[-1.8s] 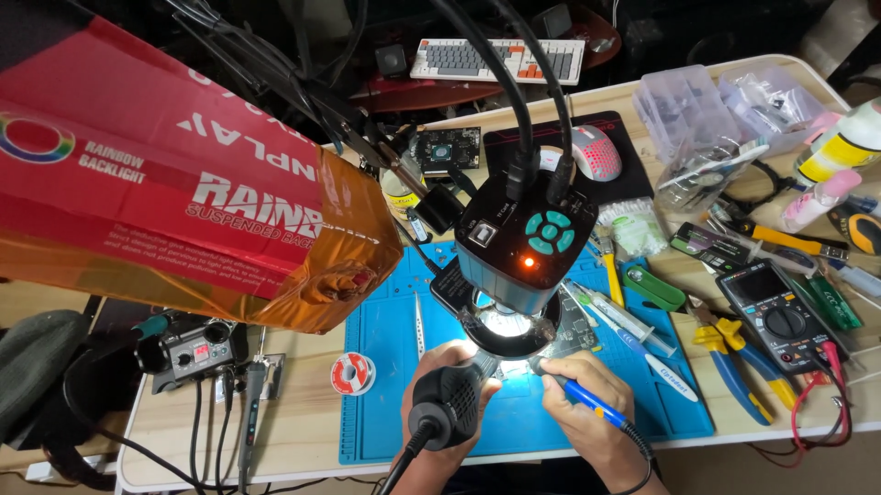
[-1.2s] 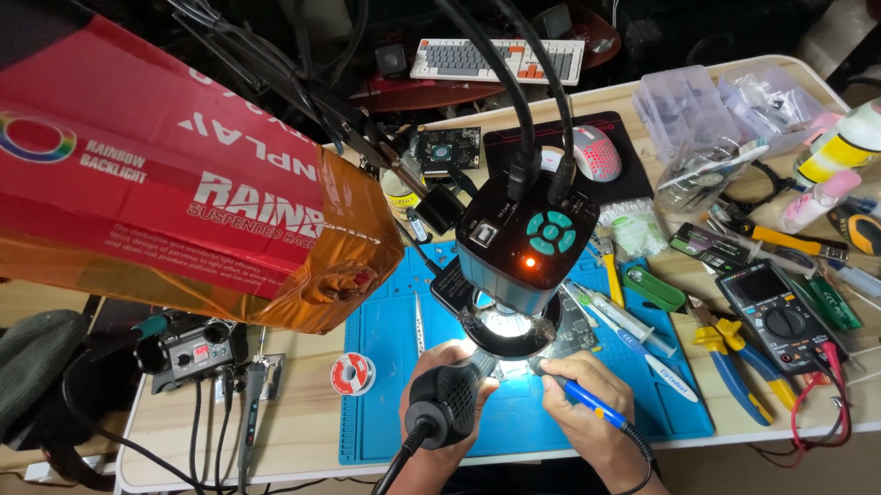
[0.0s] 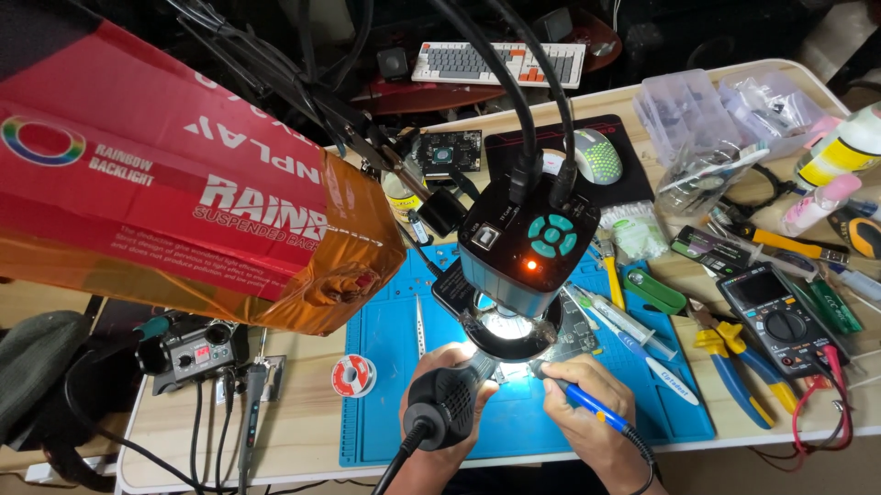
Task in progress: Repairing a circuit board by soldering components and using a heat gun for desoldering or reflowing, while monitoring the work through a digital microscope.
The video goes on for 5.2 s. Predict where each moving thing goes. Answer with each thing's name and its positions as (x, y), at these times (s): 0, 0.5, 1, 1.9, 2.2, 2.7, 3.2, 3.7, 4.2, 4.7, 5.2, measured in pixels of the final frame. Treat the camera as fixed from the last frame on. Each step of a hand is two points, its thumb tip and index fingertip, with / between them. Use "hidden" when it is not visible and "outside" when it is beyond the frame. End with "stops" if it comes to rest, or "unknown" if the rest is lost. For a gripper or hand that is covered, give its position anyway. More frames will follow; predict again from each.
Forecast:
black hot air gun: (447, 399) (447, 397) (447, 397) (446, 397) (446, 397) (446, 397) (445, 398) (439, 399) (414, 420) (329, 436) (228, 485)
blue soldering iron: (575, 393) (575, 392) (574, 391) (574, 392) (574, 392) (574, 391) (573, 389) (580, 392) (587, 394) (597, 398) (596, 400)
left hand: (494, 389)/(465, 353) (494, 387)/(466, 354) (495, 386)/(472, 357) (493, 387)/(468, 355) (493, 387)/(469, 355) (493, 387)/(465, 354) (492, 386)/(469, 355) (488, 390)/(461, 356) (467, 398)/(447, 362) (333, 459)/(304, 428) outside
right hand: (547, 379)/(543, 368) (547, 378)/(544, 366) (546, 378)/(541, 365) (546, 378)/(543, 367) (546, 380)/(543, 368) (547, 378)/(542, 366) (546, 377)/(541, 366) (550, 376)/(549, 366) (558, 376)/(558, 366) (566, 379)/(568, 365) (568, 379)/(570, 368)

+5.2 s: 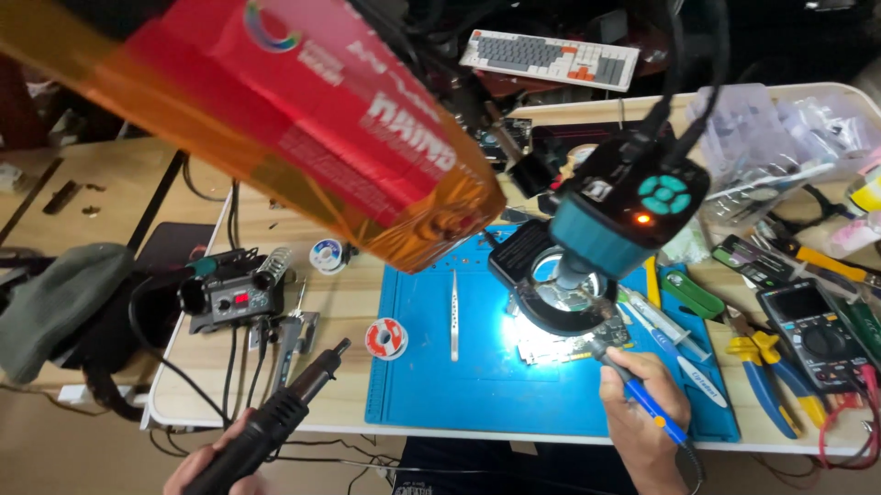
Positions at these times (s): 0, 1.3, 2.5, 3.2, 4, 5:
black hot air gun: (271, 424) (25, 456) (161, 324) (182, 310) (206, 318) (206, 318)
left hand: (246, 470)/(206, 448) outside (120, 351)/(150, 326) (156, 328)/(158, 322) (165, 357)/(169, 365) (446, 431)/(438, 397)

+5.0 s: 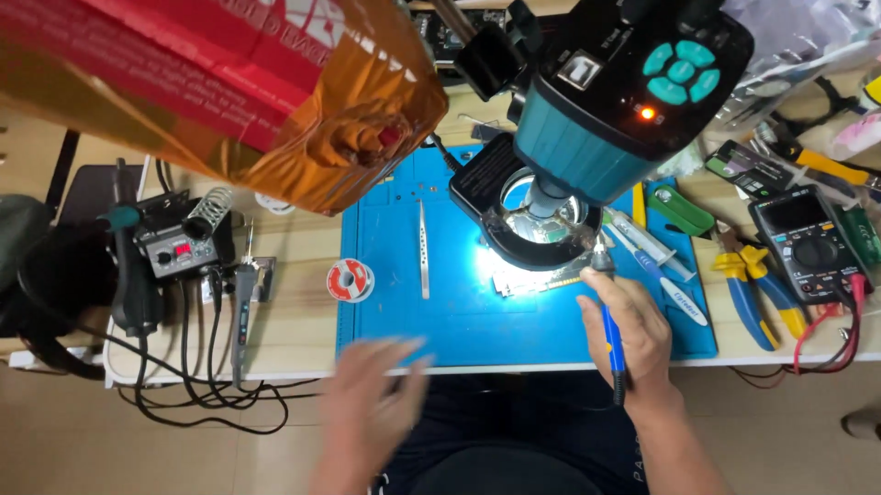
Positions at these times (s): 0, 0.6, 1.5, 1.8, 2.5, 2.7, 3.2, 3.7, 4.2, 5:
blue soldering iron: (610, 323) (613, 324) (614, 322) (618, 317) (630, 303) (632, 300) (633, 304) (634, 305) (632, 305) (622, 305)
left hand: (420, 370)/(410, 337) (509, 296)/(490, 281) (513, 288)/(498, 278) (508, 291)/(496, 277) stops
right hand: (582, 298)/(589, 274) (586, 300)/(592, 276) (585, 302)/(595, 272) (589, 296)/(600, 265) (597, 291)/(620, 253) (598, 291)/(621, 254) (602, 292)/(622, 258) (603, 292)/(622, 260) (603, 292)/(621, 260) (596, 291)/(611, 257)

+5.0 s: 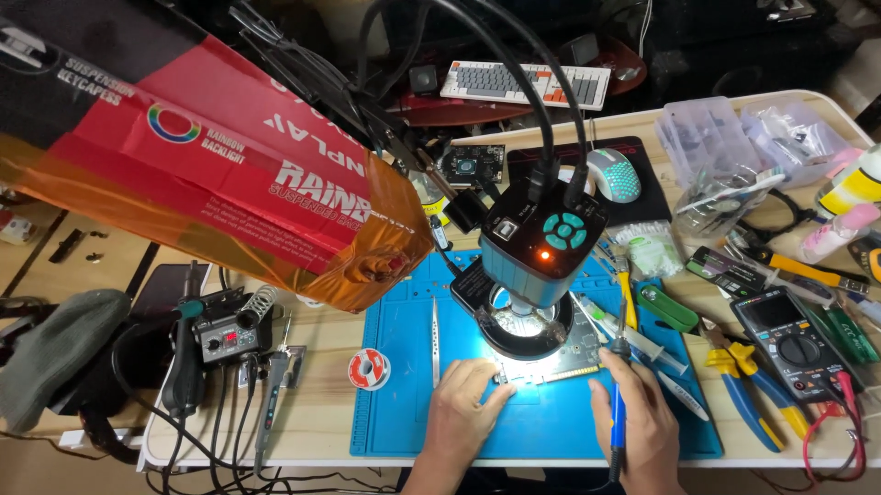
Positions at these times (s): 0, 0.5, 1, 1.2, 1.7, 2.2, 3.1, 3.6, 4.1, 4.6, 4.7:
blue soldering iron: (617, 399) (609, 397) (600, 404) (595, 407) (581, 400) (570, 393) (573, 397) (567, 397) stops
graphics card circuit board with metal ports: (545, 355) (536, 363) (538, 361) (537, 361) (528, 356) stops
left hand: (513, 387)/(499, 372) (520, 398)/(502, 388) (493, 371)/(484, 359) (481, 323)/(486, 322) (481, 313)/(462, 336) (477, 330)/(456, 359) (466, 367)/(472, 363) (470, 379)/(473, 364) (477, 382)/(475, 365) (478, 380)/(474, 360) (478, 379)/(475, 358)
right hand: (593, 384)/(602, 351) (583, 384)/(593, 354) (578, 389)/(587, 367) (570, 396)/(582, 369) (552, 399)/(567, 360) (525, 410)/(563, 351) (543, 407)/(557, 361) (549, 389)/(551, 358) stops

